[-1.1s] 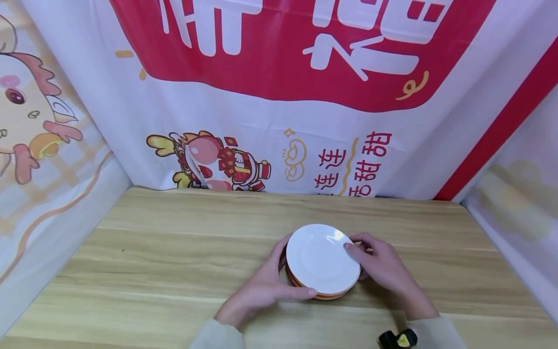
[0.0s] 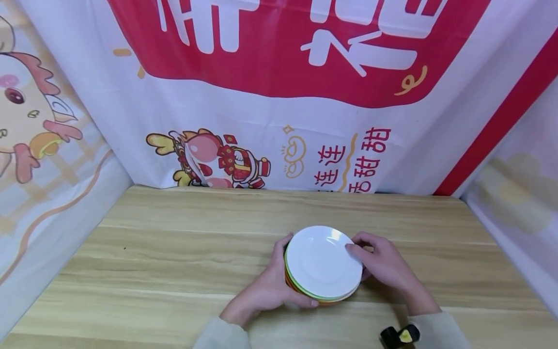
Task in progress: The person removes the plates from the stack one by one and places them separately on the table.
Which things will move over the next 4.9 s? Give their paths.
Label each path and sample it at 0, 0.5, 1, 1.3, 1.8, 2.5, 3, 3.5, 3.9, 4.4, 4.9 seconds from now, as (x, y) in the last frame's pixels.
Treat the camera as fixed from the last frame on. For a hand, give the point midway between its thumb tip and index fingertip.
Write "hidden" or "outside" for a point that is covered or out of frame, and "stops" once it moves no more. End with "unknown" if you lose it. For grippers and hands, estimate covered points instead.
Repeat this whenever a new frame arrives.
white plate: (325, 262) (328, 260) (328, 260) (328, 260) (326, 261) (329, 259) (334, 257) (335, 258) (334, 258) (338, 256) (342, 248)
right hand: (340, 244) (341, 243) (344, 238) (343, 238) (338, 243) (342, 240) (349, 237) (352, 238) (353, 240) (357, 237) (363, 232)

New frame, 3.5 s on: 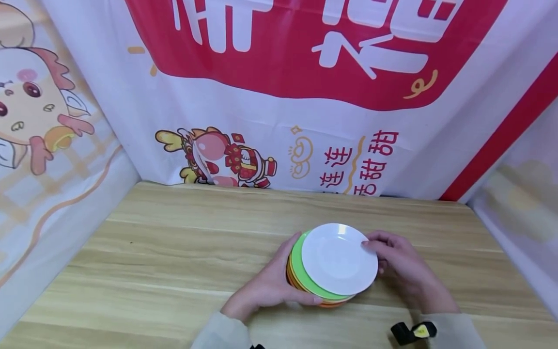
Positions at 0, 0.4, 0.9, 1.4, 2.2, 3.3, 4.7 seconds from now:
white plate: (340, 259) (339, 259) (343, 257) (347, 249) (371, 225) (409, 211) (437, 224)
right hand: (357, 240) (358, 242) (362, 239) (368, 234) (394, 223) (425, 226) (457, 237)

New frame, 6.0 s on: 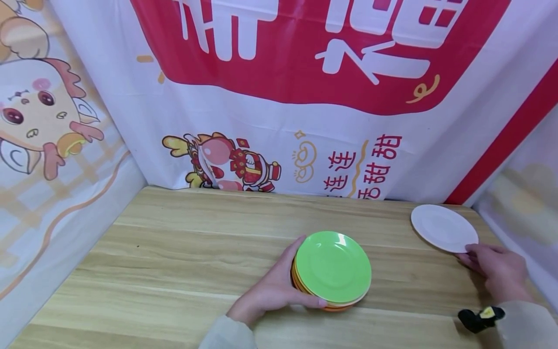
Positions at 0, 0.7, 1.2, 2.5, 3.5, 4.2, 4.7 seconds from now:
right hand: (469, 245) (471, 242) (447, 224) (360, 252) (357, 259) stops

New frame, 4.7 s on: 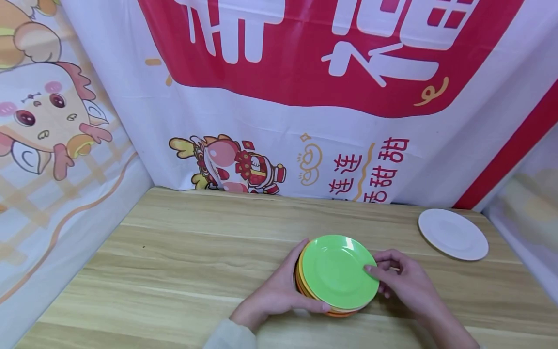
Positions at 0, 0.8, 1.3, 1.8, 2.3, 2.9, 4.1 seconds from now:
green plate: (341, 271) (342, 271) (342, 270) (344, 271) (344, 272) (347, 270) (367, 262)
right hand: (363, 263) (363, 262) (365, 263) (366, 262) (366, 262) (368, 259) (386, 252)

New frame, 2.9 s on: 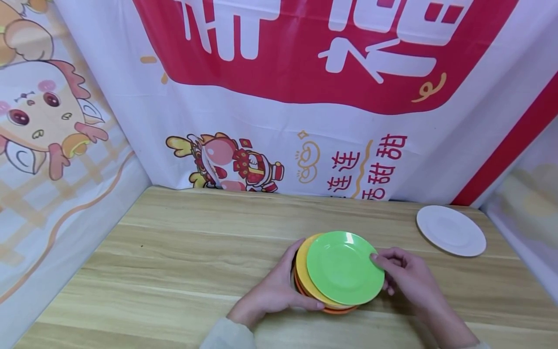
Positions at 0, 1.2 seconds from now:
green plate: (345, 268) (365, 260)
right hand: (367, 256) (384, 249)

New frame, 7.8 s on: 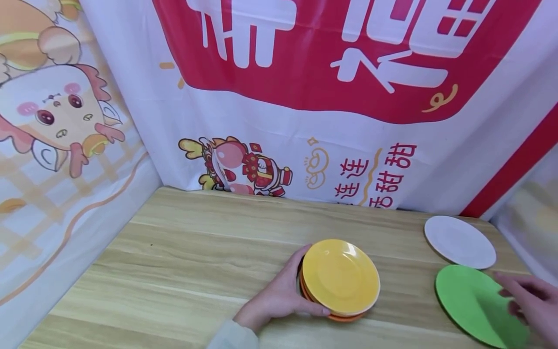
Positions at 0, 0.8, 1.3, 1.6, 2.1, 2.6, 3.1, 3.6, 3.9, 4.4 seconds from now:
right hand: (483, 271) (368, 258) (364, 263) (364, 266) stops

